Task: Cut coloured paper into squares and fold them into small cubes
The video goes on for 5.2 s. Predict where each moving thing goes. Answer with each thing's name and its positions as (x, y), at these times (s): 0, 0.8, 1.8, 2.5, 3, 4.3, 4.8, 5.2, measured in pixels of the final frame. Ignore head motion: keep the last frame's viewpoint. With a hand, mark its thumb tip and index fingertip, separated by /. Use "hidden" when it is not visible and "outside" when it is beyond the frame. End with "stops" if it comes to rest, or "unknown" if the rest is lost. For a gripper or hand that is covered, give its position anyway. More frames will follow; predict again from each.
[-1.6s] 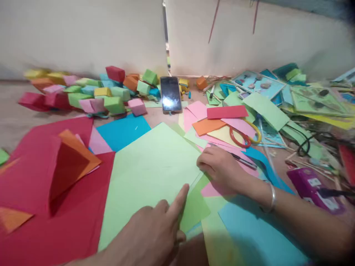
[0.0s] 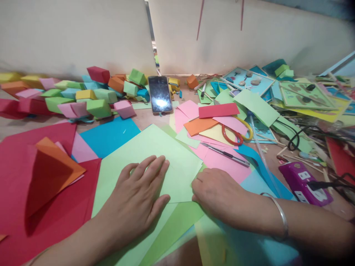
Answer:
light green folded paper: (174, 179) (170, 180) (168, 188) (173, 184) (168, 170) (160, 161) (157, 164) (157, 164)
left hand: (164, 189)/(168, 164) (165, 190)/(157, 159) (143, 199)/(160, 187) (129, 195)/(149, 192) (130, 193)/(144, 193) (148, 183)/(169, 175) (122, 206)/(135, 210) (119, 207)/(130, 214)
right hand: (199, 190)/(201, 196) (193, 190)/(189, 186) (195, 222)/(196, 222) (192, 172)/(191, 178) (191, 169)/(190, 177) (181, 176)/(185, 178) (186, 179)/(189, 183) (194, 183)/(192, 185)

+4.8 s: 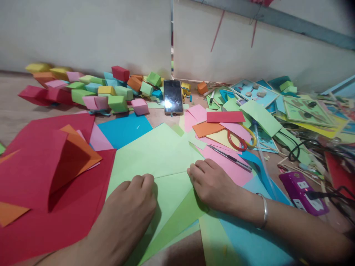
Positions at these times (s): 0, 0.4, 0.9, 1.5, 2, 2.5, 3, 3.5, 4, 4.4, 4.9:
light green folded paper: (166, 160) (167, 160) (171, 155) (172, 157) (178, 194) (179, 197) (179, 169) (178, 155) (180, 152) (175, 153) (175, 153)
slim metal craft knife: (230, 157) (230, 157) (225, 153) (219, 148) (219, 148) (203, 177) (205, 181) (203, 181) (196, 171) (196, 172) (192, 178)
left hand: (134, 194)/(143, 201) (131, 194)/(139, 203) (156, 166)/(160, 149) (158, 170)/(162, 154) (149, 185)/(158, 191) (144, 201)/(167, 198) (161, 176)/(170, 165) (172, 179)/(190, 180) (182, 169)/(179, 170) (183, 178)/(191, 160) unknown
right hand: (193, 176)/(194, 181) (200, 180)/(197, 183) (214, 162)/(209, 164) (238, 155)/(234, 163) (238, 155)/(235, 161) (222, 175)/(222, 184) (216, 177)/(220, 186) (218, 178)/(220, 186) (209, 172)/(206, 172) (208, 172)/(205, 173) (205, 180)/(205, 182)

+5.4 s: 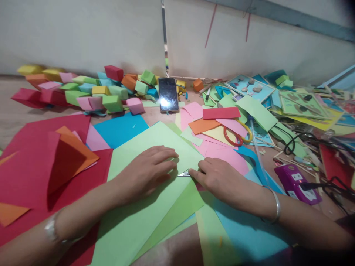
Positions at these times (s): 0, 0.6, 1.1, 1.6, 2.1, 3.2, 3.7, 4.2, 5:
light green folded paper: (171, 150) (165, 162) (165, 163) (161, 166) (167, 153) (158, 147) (124, 118) (133, 126) (139, 128)
slim metal craft knife: (185, 174) (179, 174) (152, 192) (123, 209) (184, 160) (211, 184) stops
light green paper strip: hidden hidden hidden hidden hidden hidden hidden (187, 139) (220, 114)
left hand: (168, 172)/(176, 169) (156, 189)/(172, 170) (147, 199)/(172, 169) (146, 201)/(172, 169) (164, 181)/(161, 169) (163, 173)/(157, 157) (116, 122)/(121, 127) (126, 127)/(127, 130) (133, 130)/(134, 132)
right hand: (198, 176)/(197, 178) (198, 174)/(197, 176) (184, 184)/(182, 185) (173, 192)/(169, 193) (217, 160)/(206, 155) (177, 147)/(169, 142) (169, 134)/(164, 129) (173, 181)/(175, 169) (223, 117)/(226, 111)

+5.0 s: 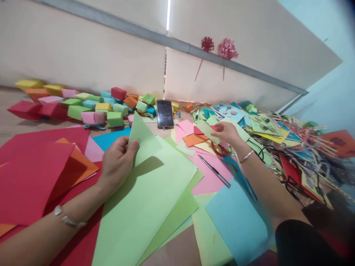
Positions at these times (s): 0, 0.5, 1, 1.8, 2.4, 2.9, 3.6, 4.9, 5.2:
light green folded paper: (143, 140) (125, 147) (133, 146) (160, 166) (162, 166) (171, 168) (169, 170) (173, 162) (169, 158)
light green paper strip: (207, 131) (208, 140) stops
left hand: (139, 142)/(137, 144) (140, 151)/(143, 152) (147, 145)/(154, 146) (155, 153)/(173, 177) (159, 153)/(171, 175) (166, 172)/(175, 162) (171, 177)/(178, 173) (167, 168)/(160, 162) (162, 158)/(156, 155)

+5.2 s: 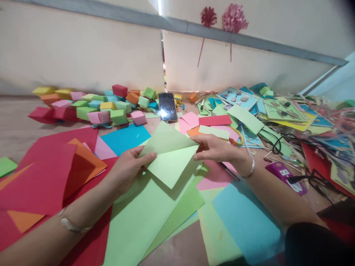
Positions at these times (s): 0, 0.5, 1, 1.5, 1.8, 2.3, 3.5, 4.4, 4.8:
light green folded paper: (170, 154) (169, 155) (170, 154) (170, 165) (171, 163) (169, 165) (171, 167) (174, 156) (183, 160)
slim metal craft knife: (230, 171) (230, 171) hidden hidden hidden hidden (201, 159) (204, 173) (208, 170)
left hand: (163, 154)/(158, 151) (164, 159)/(159, 151) (154, 142)/(153, 143) (173, 166)/(163, 151) (168, 166)/(159, 152) (165, 169)/(156, 141) (164, 169)/(161, 165) (178, 173)/(187, 171) (193, 182)/(201, 164)
right hand: (192, 161)/(186, 152) (191, 159)/(184, 151) (189, 149)/(192, 152) (187, 161)/(184, 153) (189, 161)/(186, 153) (187, 159)/(187, 151) (211, 154)/(208, 159) (219, 170)/(209, 174) (225, 166)/(210, 172)

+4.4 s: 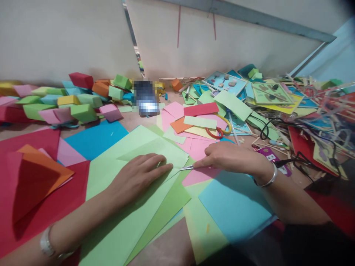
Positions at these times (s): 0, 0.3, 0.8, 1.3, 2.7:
light green folded paper: (155, 153) (167, 157) (167, 157) (167, 157) (162, 162)
left hand: (161, 171)/(172, 167) (178, 178)/(186, 159) (179, 178)/(187, 158) (178, 177)/(187, 158) (171, 185)/(182, 165)
right hand: (205, 162)/(196, 168) (211, 158)/(196, 165) (208, 158)/(197, 165) (205, 160)/(201, 167) (201, 168)/(193, 170)

